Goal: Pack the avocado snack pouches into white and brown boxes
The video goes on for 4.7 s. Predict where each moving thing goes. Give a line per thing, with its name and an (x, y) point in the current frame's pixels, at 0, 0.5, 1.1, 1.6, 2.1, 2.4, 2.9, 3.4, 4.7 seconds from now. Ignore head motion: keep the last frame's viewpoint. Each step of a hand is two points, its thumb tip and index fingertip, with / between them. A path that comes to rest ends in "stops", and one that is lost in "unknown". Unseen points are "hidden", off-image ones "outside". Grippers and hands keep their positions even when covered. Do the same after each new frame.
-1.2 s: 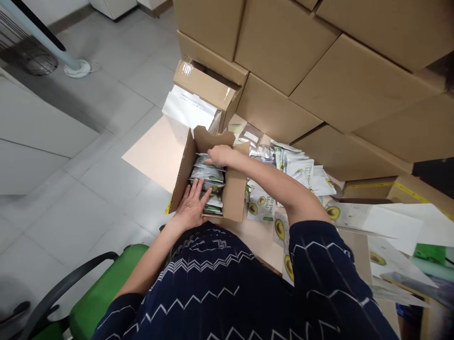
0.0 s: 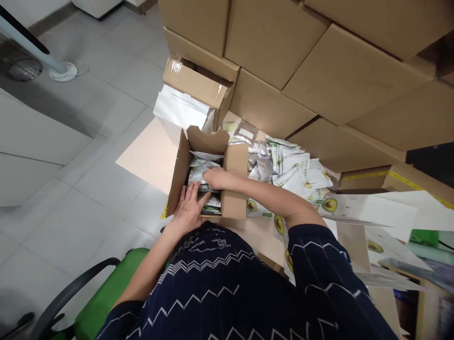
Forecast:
silver pouch with white label: (245, 131) (245, 131) (245, 131) (247, 131) (272, 102) (210, 147) (202, 157) (203, 165) hidden
right hand: (209, 183)/(208, 180) (208, 172)/(207, 175) (262, 138)/(258, 142) (247, 142)/(246, 133) (281, 122)/(275, 114) (226, 151)/(217, 150) (213, 160)/(212, 159) (209, 170)/(202, 166) (246, 132)/(246, 133)

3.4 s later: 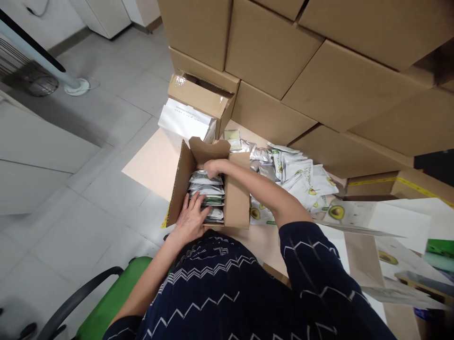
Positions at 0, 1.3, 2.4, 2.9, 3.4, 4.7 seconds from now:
pale green and silver pouch: (233, 139) (240, 136) (209, 170) hidden hidden hidden
silver foil pouch: hidden (239, 148) (239, 148) (239, 148) (246, 146) (214, 204)
left hand: (211, 224)/(212, 207) (210, 224)/(214, 208) (210, 224)/(213, 208) (210, 224)/(213, 208) (210, 224)/(213, 208) (196, 206)/(197, 202)
right hand: (212, 178)/(205, 174) (248, 140)/(247, 141) (245, 137)/(237, 134) (245, 159)/(243, 150) (256, 155)/(253, 155) (241, 205)/(235, 203)

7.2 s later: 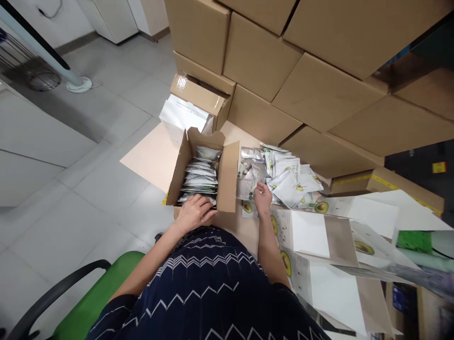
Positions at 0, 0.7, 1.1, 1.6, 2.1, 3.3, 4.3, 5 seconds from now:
slim white and green pouch: hidden (242, 162) (202, 185) (198, 190) (197, 190) hidden hidden hidden
white avocado pouch: (250, 208) (250, 208) (250, 208) (250, 208) (250, 208) (248, 212) (199, 165) (198, 170)
left hand: (215, 212)/(213, 206) (215, 205)/(209, 196) (203, 199)/(195, 188) (199, 196)/(197, 188) (194, 192)/(196, 195) (197, 191)/(202, 188) (195, 185)/(194, 171) (193, 181)/(183, 164)

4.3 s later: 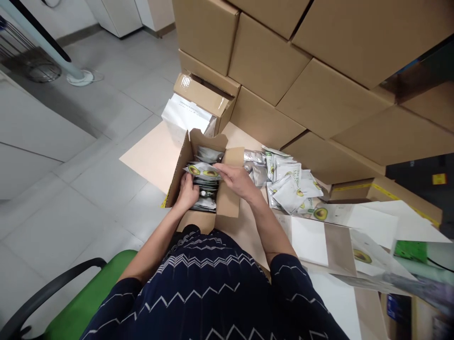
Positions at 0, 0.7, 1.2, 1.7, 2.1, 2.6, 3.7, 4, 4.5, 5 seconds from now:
brown cardboard box with yellow tape: (204, 179) (204, 179) (204, 179) (204, 179) (204, 179) (199, 183) (189, 188) (186, 191) (191, 189) (189, 182)
left hand: (195, 187)/(195, 172) (193, 182)/(184, 165) (196, 184)/(193, 169) (199, 182)/(202, 171) (200, 184)/(202, 174) (176, 214)/(182, 202) (140, 186)/(109, 179) (141, 198)/(135, 190) (162, 209)/(172, 201) (162, 203)/(156, 190)
right hand: (219, 172)/(209, 167) (214, 175)/(209, 178) (203, 175)/(202, 178) (207, 175)/(207, 176) (206, 175)/(206, 177) (222, 139)/(223, 138) (236, 172)/(228, 166) (216, 176)/(211, 170) (222, 180)/(214, 178) (227, 185)/(224, 182)

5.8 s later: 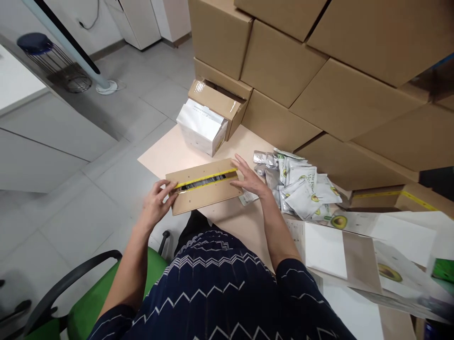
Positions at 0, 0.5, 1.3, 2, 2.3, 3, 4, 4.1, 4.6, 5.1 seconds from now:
brown cardboard box with yellow tape: (204, 184) (204, 184) (188, 150) (187, 144) stops
white avocado-print box: (343, 254) (343, 254) (343, 254) (343, 254) (341, 253) (325, 247) (260, 223) (259, 221) (243, 210) (215, 186)
left hand: (176, 195)/(172, 180) (178, 194)/(177, 186) (163, 135)/(160, 134) (191, 148)/(182, 138) (208, 169)/(206, 160) (233, 202)/(241, 202) (237, 224)/(259, 232) (234, 221)/(253, 226) (213, 213)/(215, 223) (196, 214)/(205, 220)
right hand: (231, 182)/(229, 160) (232, 177)/(227, 168) (199, 166)/(210, 153) (235, 188)/(236, 179) (315, 228)/(331, 227) (321, 238)/(326, 238) (221, 245)/(223, 242) (239, 254)/(233, 253) (315, 211)/(301, 203) (236, 199)/(240, 182)

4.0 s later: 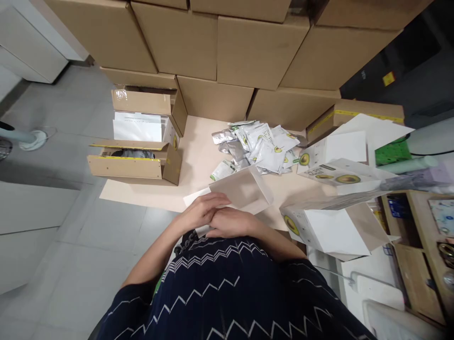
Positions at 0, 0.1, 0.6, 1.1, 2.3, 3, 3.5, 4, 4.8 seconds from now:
white avocado-print box: (231, 196) (230, 196) (217, 193) (183, 185) (211, 180) (214, 178) stops
small green-edged labelled pouch: (222, 171) (222, 171) (220, 173) (217, 175) (264, 186) stops
white avocado pouch: (268, 156) (268, 156) (268, 156) (268, 156) (263, 157) (213, 182) (217, 199) stops
white avocado pouch: hidden hidden hidden hidden (258, 139) (258, 139) (258, 139) (260, 139) (279, 142)
left hand: (211, 209)/(231, 205) (212, 208)/(231, 202) (191, 210)/(198, 218) (176, 220)/(189, 220) (196, 204)/(210, 198) (209, 203)/(206, 194) (211, 202)/(210, 192) (211, 202)/(213, 197) (211, 202)/(213, 197)
right hand: (205, 234)/(208, 230) (218, 233)/(215, 235) (267, 163)/(257, 162) (215, 187)/(211, 171) (273, 165)/(273, 160) (223, 183)/(217, 185) (217, 200)/(215, 202) (251, 144)/(269, 136) (281, 156)/(280, 143)

